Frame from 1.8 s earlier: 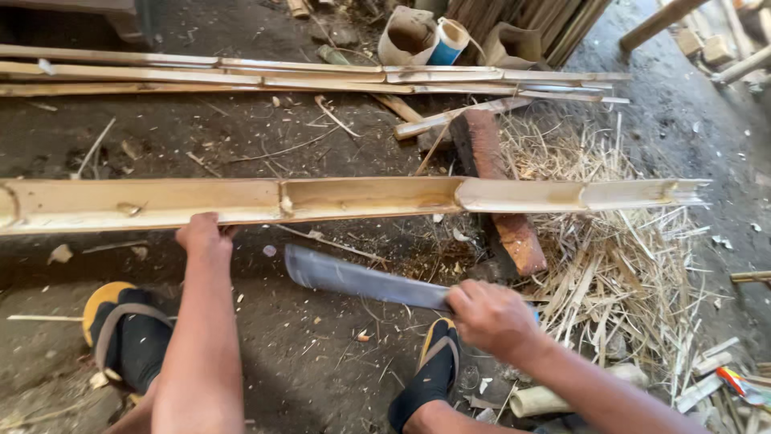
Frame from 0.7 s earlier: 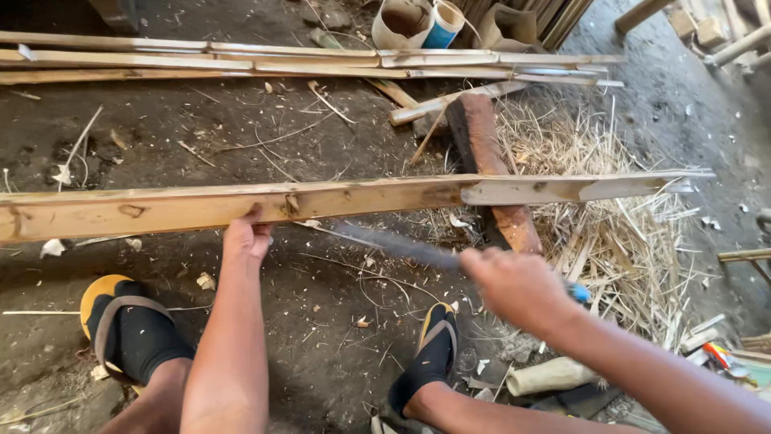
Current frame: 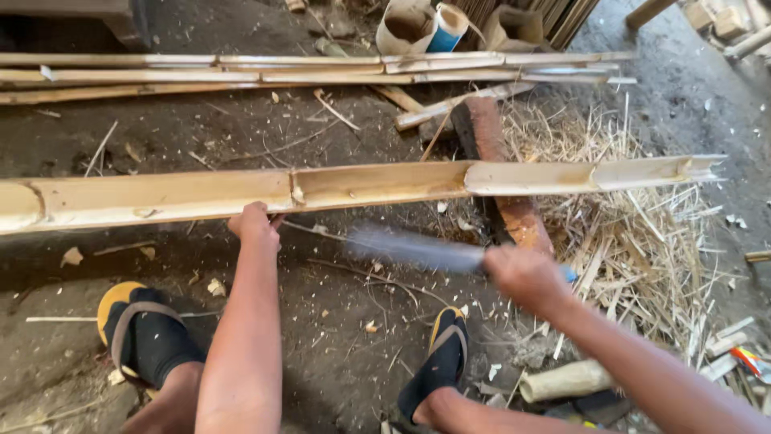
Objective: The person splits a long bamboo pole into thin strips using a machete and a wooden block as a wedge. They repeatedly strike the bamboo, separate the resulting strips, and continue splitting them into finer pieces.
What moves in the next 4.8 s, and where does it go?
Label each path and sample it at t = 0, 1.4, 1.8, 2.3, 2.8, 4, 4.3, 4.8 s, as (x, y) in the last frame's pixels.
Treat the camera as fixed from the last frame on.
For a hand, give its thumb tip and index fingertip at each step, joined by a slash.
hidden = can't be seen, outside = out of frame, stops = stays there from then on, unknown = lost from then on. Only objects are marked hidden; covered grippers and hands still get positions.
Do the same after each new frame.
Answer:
machete with blue handle end: (458, 258) (409, 304) (509, 237) (511, 247) (433, 280) (554, 236) (537, 240) (536, 249)
long half-split bamboo pole: (355, 184) (306, 197) (305, 197) (308, 194) (312, 197) (311, 203) (320, 193) (311, 199)
left hand: (260, 202)/(252, 199) (317, 204)/(315, 198) (321, 207)/(313, 197) (326, 208)/(319, 202) (328, 209)/(324, 200) (330, 215)/(326, 203) (332, 210)/(328, 201) (325, 212)/(322, 208)
right hand: (494, 251)/(489, 241) (468, 295)/(475, 288) (537, 269)/(539, 252) (529, 276)/(536, 273) (491, 298)/(489, 285) (572, 256)/(565, 240) (543, 268)/(549, 263) (551, 264)/(543, 241)

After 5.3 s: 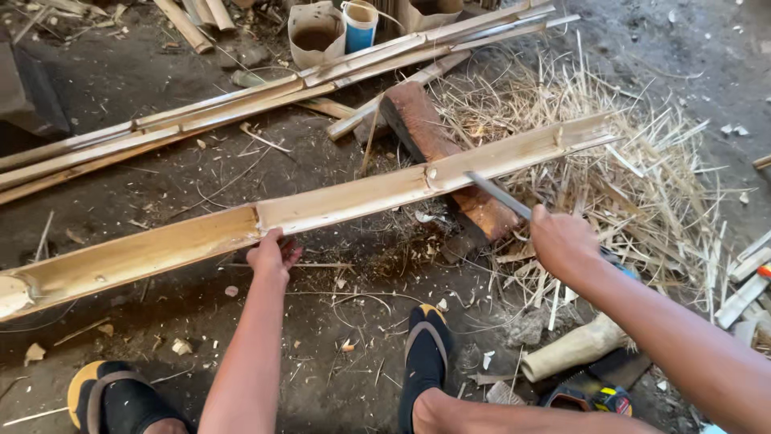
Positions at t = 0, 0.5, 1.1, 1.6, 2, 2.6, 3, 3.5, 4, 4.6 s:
machete with blue handle end: (530, 216) (538, 244) (521, 275) stops
long half-split bamboo pole: (267, 219) (339, 187) (305, 214) (275, 293) (147, 302) (157, 338) (152, 349) (158, 352) outside outside
thin bamboo strip: hidden hidden hidden hidden hidden hidden hidden hidden (73, 345) outside
left hand: (277, 228)/(277, 232) (407, 203)/(403, 197) (393, 213)/(397, 174) (412, 283)/(412, 244) (212, 306)/(221, 250) (301, 277)/(295, 272) (314, 292)/(297, 282) (313, 295)/(306, 296) (226, 262)/(227, 275) outside
right hand: (539, 223)/(543, 218) (537, 242)/(554, 241) (477, 202)/(479, 144) (497, 262)/(485, 218) (336, 275)/(329, 226) (411, 278)/(404, 258) (413, 281)/(397, 254) (417, 264)/(410, 252) (342, 289)/(286, 250) (226, 384)/(263, 334)

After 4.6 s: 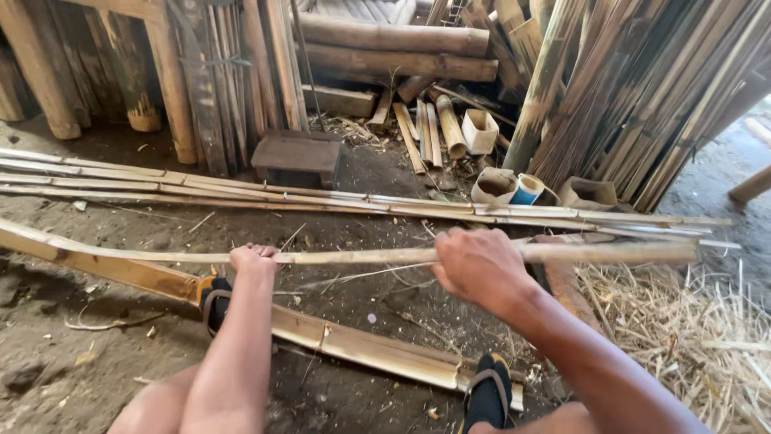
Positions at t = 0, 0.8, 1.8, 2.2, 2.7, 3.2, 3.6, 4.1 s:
long half-split bamboo pole: (199, 292) (199, 292) (199, 292) (298, 280) (317, 296) (338, 312) (367, 302) (319, 268)
thin bamboo strip: (301, 258) (237, 194) (356, 264) (350, 273) (383, 271) (390, 297) (425, 283) (382, 273)
left hand: (242, 244)/(252, 243) (160, 168)/(165, 171) (200, 209)/(212, 219) (231, 225)/(247, 228) (249, 227)/(256, 229) (291, 251)/(300, 256) (428, 278)/(442, 282) (454, 321)/(456, 321)
right hand: (437, 269)/(457, 259) (304, 220)/(337, 219) (428, 294)/(417, 276) (429, 318)/(424, 297) (436, 325)/(433, 317) (471, 347)/(469, 347) (427, 319)/(428, 305) (391, 286)/(400, 277)

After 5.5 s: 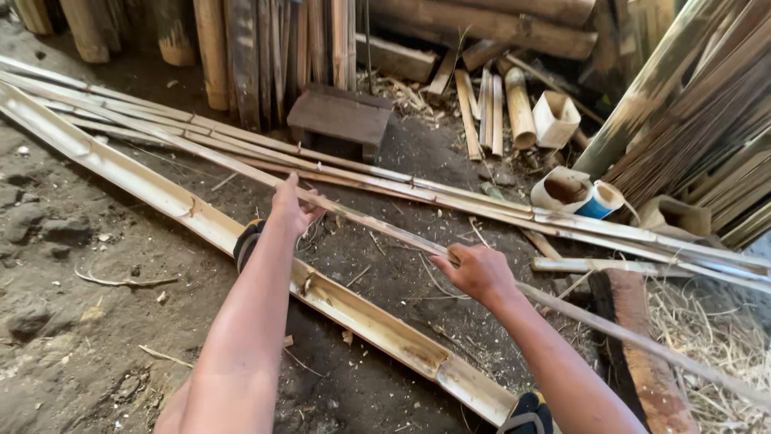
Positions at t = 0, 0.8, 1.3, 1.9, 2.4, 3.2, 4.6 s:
long half-split bamboo pole: (259, 256) (259, 256) (259, 256) (453, 360) (407, 346) (387, 344) (264, 286)
thin bamboo strip: (349, 215) (403, 209) (487, 218) hidden hidden hidden hidden
left hand: (292, 176)/(301, 186) (364, 201)/(366, 203) (484, 296)/(487, 294) (499, 398)/(530, 372) (406, 346)/(436, 327) (493, 401)/(487, 392) (475, 283)/(453, 296)
right hand: (434, 257)/(455, 264) (487, 246)/(485, 240) (535, 346)/(535, 331) outside/(610, 432) outside/(558, 400) outside/(559, 429) (645, 324)/(645, 295)

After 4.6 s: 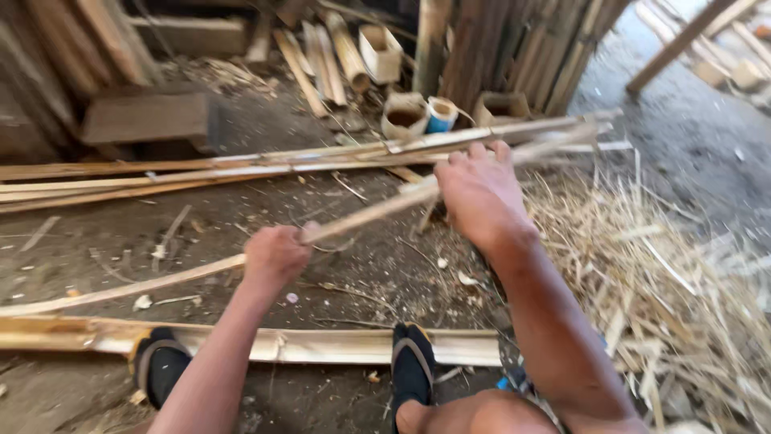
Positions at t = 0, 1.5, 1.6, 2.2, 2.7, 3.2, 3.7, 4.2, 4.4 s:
long half-split bamboo pole: (205, 342) (205, 342) (205, 342) (205, 342) (291, 295) stops
thin bamboo strip: (295, 242) (197, 120) (232, 143) (329, 117) (382, 131) hidden hidden hidden hidden
thin bamboo strip: hidden hidden hidden hidden hidden (363, 298) (289, 203) (155, 214) (139, 203)
left hand: (314, 232)/(301, 253) (93, 95)/(133, 96) (189, 124)/(211, 126) (342, 99)/(359, 113) (382, 307)/(376, 298) (377, 298)/(361, 299) (303, 184)/(298, 193) (29, 256)/(63, 242) (21, 223)/(40, 216)
right hand: (450, 207)/(442, 182) (413, 176)/(421, 160) (434, 180)/(438, 166) (396, 151)/(404, 126) (454, 301)/(438, 294) (447, 281)/(437, 276) (334, 177)/(311, 145) (299, 151)/(284, 139) (264, 172)/(261, 163)

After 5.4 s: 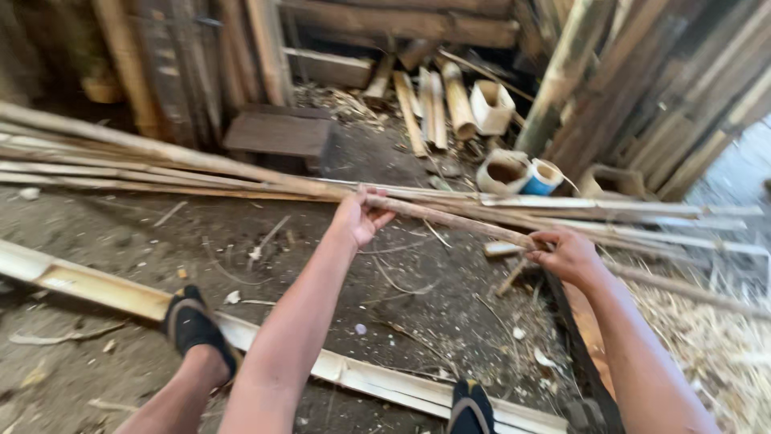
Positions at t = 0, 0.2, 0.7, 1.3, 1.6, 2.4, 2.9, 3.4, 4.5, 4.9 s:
thin bamboo strip: (367, 200) (420, 233) (477, 191) hidden hidden hidden hidden hidden hidden hidden
thin bamboo strip: hidden hidden hidden (403, 356) (386, 363) (423, 253) (353, 267) (238, 168) (373, 214) (451, 164)
left hand: (360, 188)/(374, 190) (402, 214)/(413, 218) (489, 300)/(490, 301) (429, 366)/(417, 365) (425, 370)/(414, 369) (428, 257)/(427, 252) (334, 252)/(314, 237) (156, 182)/(174, 184) (387, 204)/(397, 207) (478, 185)/(478, 197)
right hand: (526, 253)/(529, 239) (546, 249)/(543, 226) (511, 314)/(504, 304) (515, 359)/(511, 355) (535, 331)/(523, 319) (520, 238)/(514, 226) (448, 261)/(440, 251) (403, 195)/(426, 192) (588, 257)/(605, 245) (482, 299)/(483, 286)

